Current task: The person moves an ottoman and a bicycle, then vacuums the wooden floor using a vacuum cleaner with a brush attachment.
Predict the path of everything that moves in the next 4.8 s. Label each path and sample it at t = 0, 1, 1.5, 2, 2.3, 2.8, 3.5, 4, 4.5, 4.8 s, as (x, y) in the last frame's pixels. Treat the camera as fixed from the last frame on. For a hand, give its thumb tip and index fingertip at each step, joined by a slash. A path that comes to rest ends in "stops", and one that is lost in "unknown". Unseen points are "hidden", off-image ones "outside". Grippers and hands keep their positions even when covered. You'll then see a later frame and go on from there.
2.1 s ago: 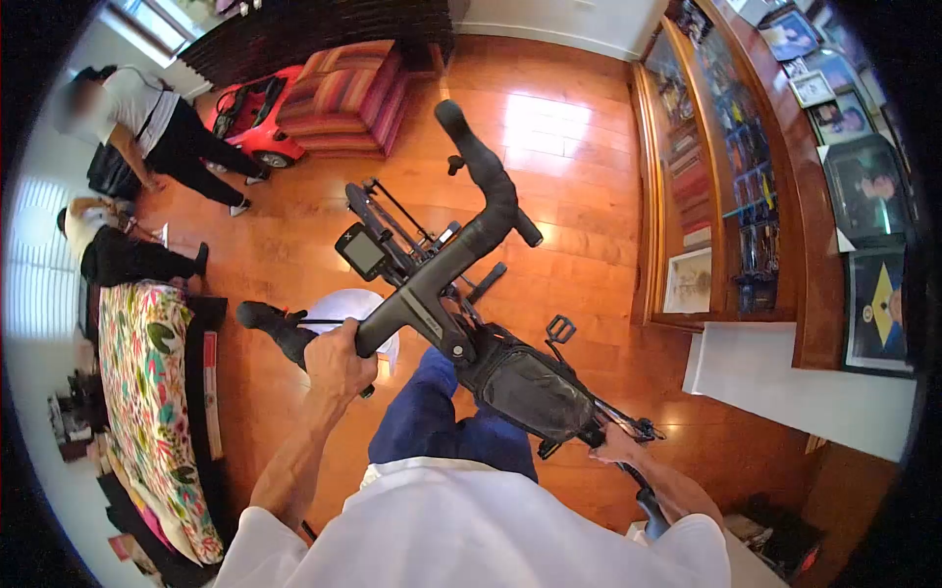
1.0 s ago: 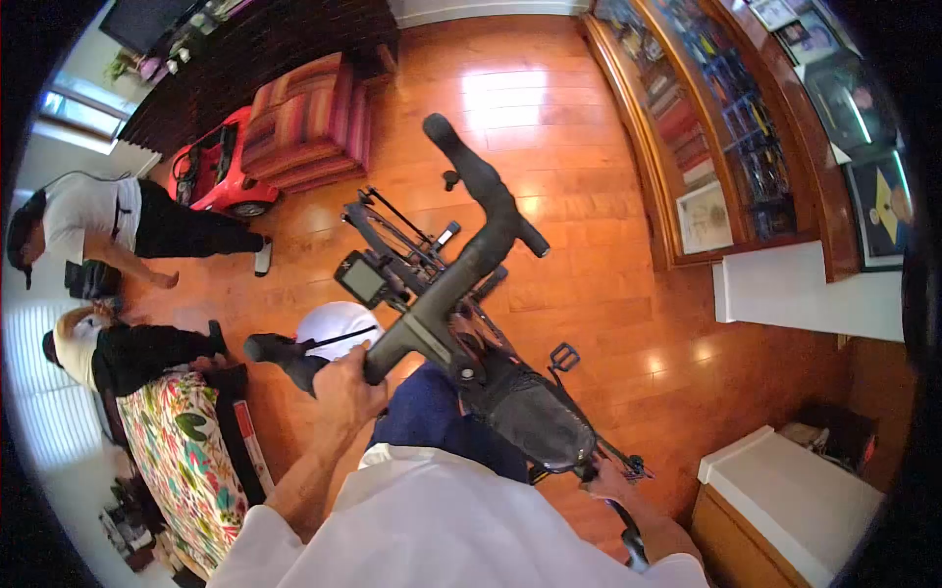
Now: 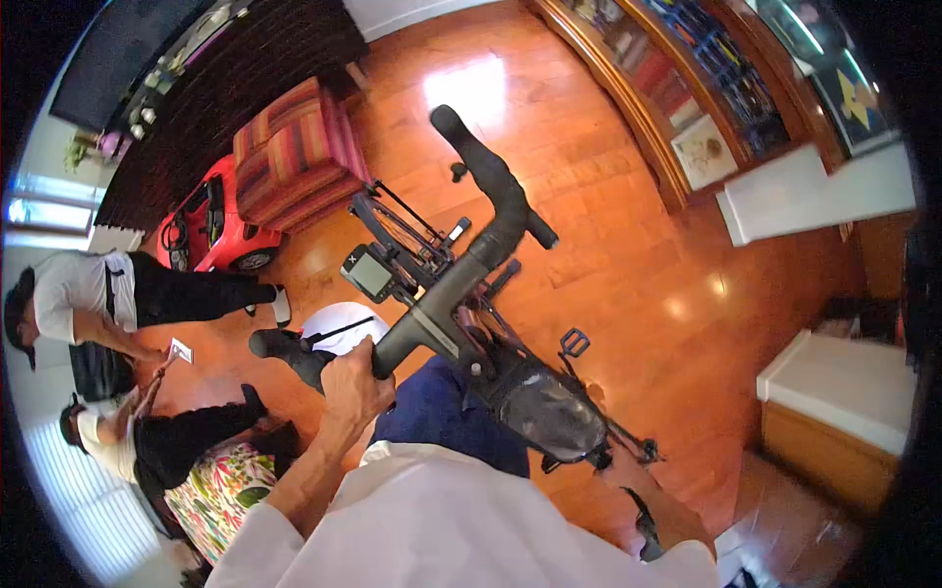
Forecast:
black road bicycle: (500, 382) (519, 433) (493, 439) (469, 395) (463, 404) (483, 400) (439, 423) (398, 411) (402, 428) (413, 435)
left hand: (379, 374)/(369, 363) (368, 347)/(365, 323) (363, 340)/(367, 307) (366, 343)/(362, 331) (366, 340)/(362, 332) (368, 341)/(363, 328) (329, 364)/(319, 354) (288, 360)/(285, 348) (292, 353)/(275, 341) (282, 344)/(281, 325)
right hand: (600, 471)/(601, 455) (516, 493)/(526, 490) (502, 498)/(509, 493) (498, 500)/(510, 490) (504, 496)/(521, 487) (509, 493)/(518, 476) (468, 507)/(485, 486) (439, 504)/(462, 478) (441, 494)/(455, 487) (445, 485)/(451, 481)

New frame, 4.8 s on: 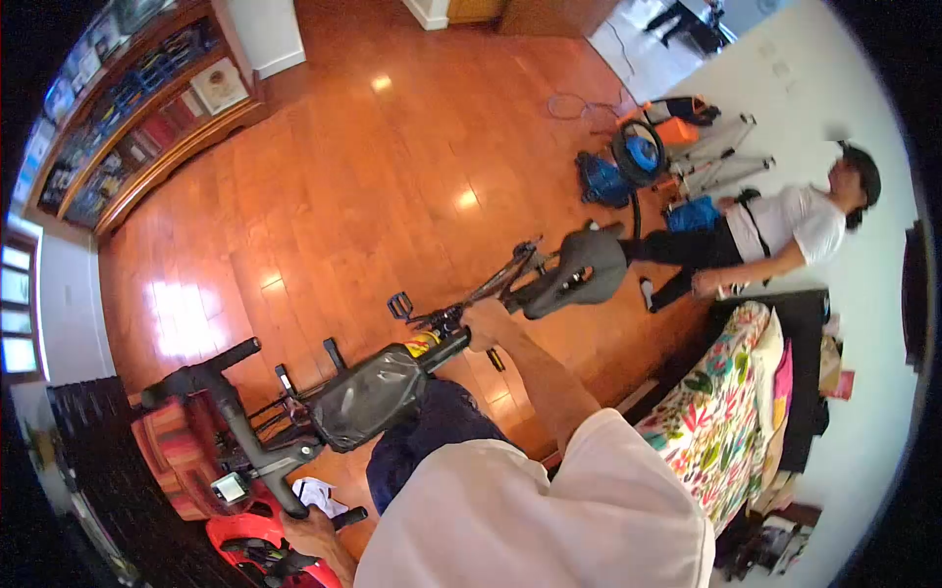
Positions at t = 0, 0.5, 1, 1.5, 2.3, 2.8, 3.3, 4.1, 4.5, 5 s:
black road bicycle: (397, 375) (407, 374) (406, 358) (395, 338) (395, 338) (397, 342) (388, 351) (406, 341) (449, 334) (449, 334)
left hand: (305, 509)/(287, 507) (306, 497)/(290, 495) (310, 497)/(297, 498) (309, 491)/(292, 497) (307, 495)/(292, 496) (307, 496)/(290, 496) (311, 483)/(275, 489) (367, 488)/(336, 490) (658, 386)/(668, 372) (675, 291)/(674, 283)
right hand: (477, 338)/(473, 331) (479, 362)/(482, 343) (493, 344)/(484, 329) (488, 354)/(473, 328) (477, 349)/(471, 335) (478, 352)/(471, 337) (485, 356)/(465, 325) (598, 445)/(603, 441) (628, 430)/(624, 427) (679, 369)/(677, 367)

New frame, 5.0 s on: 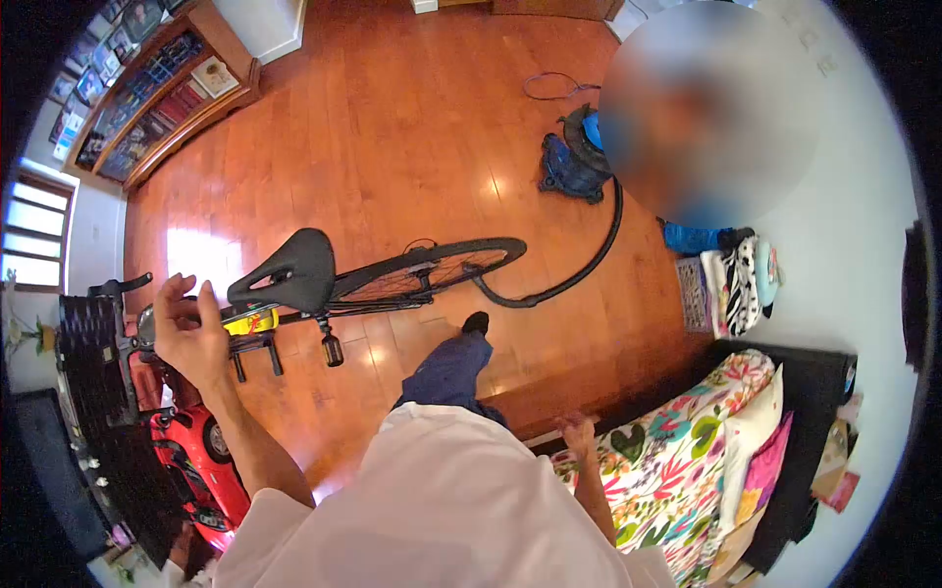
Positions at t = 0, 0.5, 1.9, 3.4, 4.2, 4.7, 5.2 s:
blue and black canister vacuum cleaner: (577, 154) (577, 154) (577, 154) (568, 136) (491, 91) (475, 84) (471, 89)
black vacuum hose with brush attachment: (486, 290) (486, 290) (486, 290) (486, 290) (494, 220) (441, 212) (379, 214)
left hand: (201, 286)/(183, 275) (376, 158)/(351, 145) (586, 278)/(573, 286) (650, 253)/(643, 257) (498, 209)/(487, 219) (451, 174)/(449, 178) (409, 127)/(394, 133)
right hand: (558, 421)/(559, 416) (648, 363)/(646, 364) (679, 194)/(679, 197) (576, 113)/(571, 102) (479, 47)/(488, 46) (466, 45)/(478, 45) (480, 51)/(485, 50)

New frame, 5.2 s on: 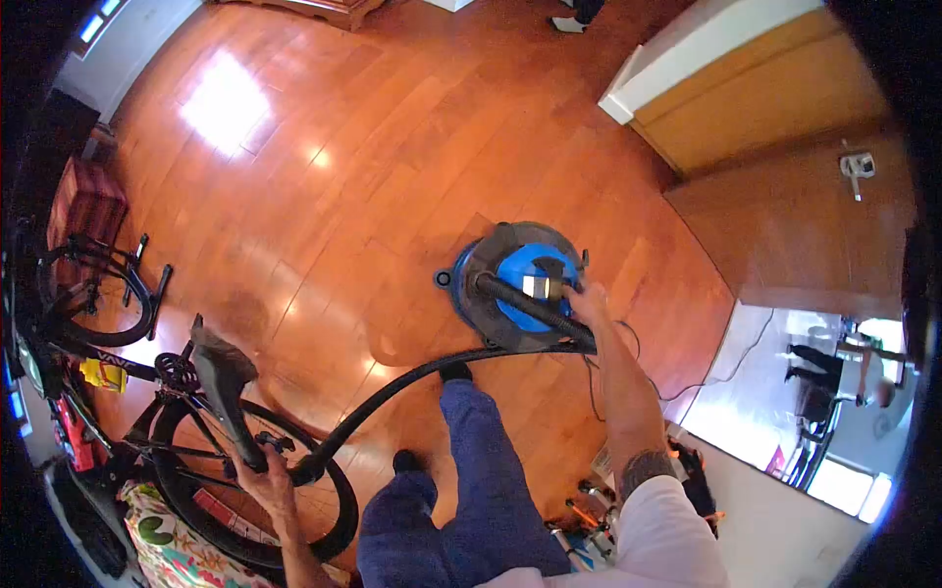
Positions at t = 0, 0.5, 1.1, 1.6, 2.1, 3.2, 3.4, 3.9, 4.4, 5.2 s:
blue and black canister vacuum cleaner: (515, 287) (524, 288) (516, 290) (515, 288) (520, 281) (370, 94) (358, 88) (348, 85) (345, 101) (345, 101)
black vacuum hose with brush attachment: (233, 412) (323, 383) (292, 392) (301, 348) (168, 343) (84, 231) (89, 219) (94, 184) (145, 60) (202, 12)
left hand: (269, 447)/(248, 433) (322, 422)/(308, 427) (329, 419)/(317, 418) (342, 384)/(328, 384) (196, 359)/(189, 367) (81, 213)/(77, 214) (76, 195)/(73, 195) (76, 163)/(71, 173) (131, 45)/(128, 51) (159, 48)/(157, 55)
right hand: (562, 293)/(573, 289) (570, 291)/(568, 293) (562, 294)/(567, 295) (564, 284)/(569, 291) (523, 299)/(542, 270) (314, 55)/(331, 33) (290, 46)/(312, 31) (257, 55)/(282, 33) (122, 60)/(133, 43) (190, 11)/(197, 8)

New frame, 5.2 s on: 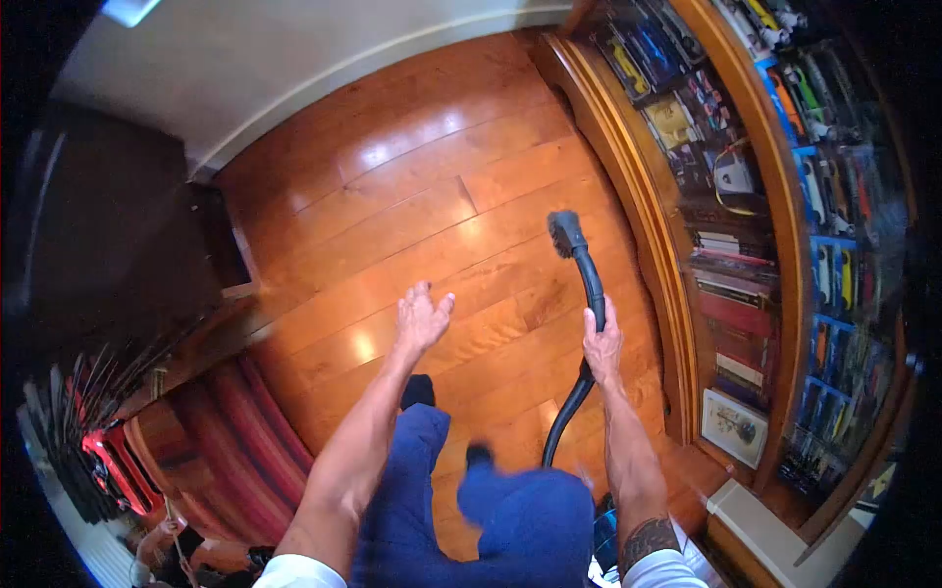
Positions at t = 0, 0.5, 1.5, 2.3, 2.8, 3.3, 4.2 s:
black vacuum hose with brush attachment: (586, 268) (565, 204) (557, 161) (515, 49) (515, 118) (507, 149) (453, 124)
left hand: (449, 296)/(426, 282) (486, 162)/(467, 139) (489, 151)/(473, 126) (489, 153)/(472, 127) (491, 151)/(473, 126) (466, 145)/(449, 128) (395, 144)/(371, 127)
right hand: (590, 310)/(601, 296) (573, 235)/(586, 218) (558, 192)/(571, 175) (518, 64)/(525, 58) (523, 144)/(530, 131) (517, 175)/(526, 161) (455, 144)/(468, 136)

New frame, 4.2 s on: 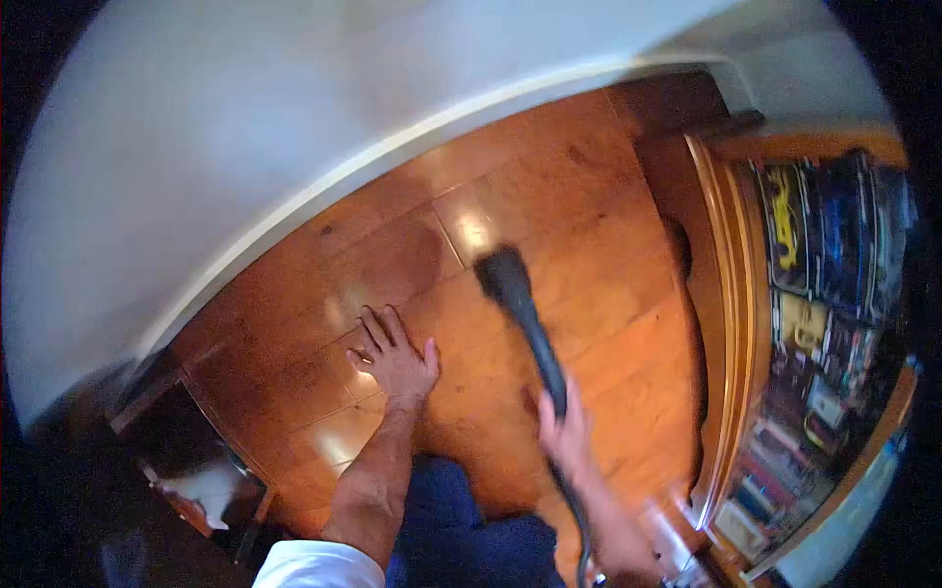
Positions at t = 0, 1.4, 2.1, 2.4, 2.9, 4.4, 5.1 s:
black vacuum hose with brush attachment: (533, 335) (447, 426) (372, 392) (407, 451) (398, 475) (242, 451) (320, 502)
left hand: (426, 338)/(380, 309) (378, 390)/(338, 371) (351, 428)/(308, 412) (354, 425)/(309, 410) (340, 432)/(302, 419) (318, 453)/(294, 449) (334, 500)/(309, 500)
right hand: (542, 396)/(559, 368) (462, 462)/(473, 439) (397, 436)/(410, 417) (437, 498)/(442, 480) (433, 514)/(431, 496) (266, 475)/(259, 452) (359, 525)/(343, 507)

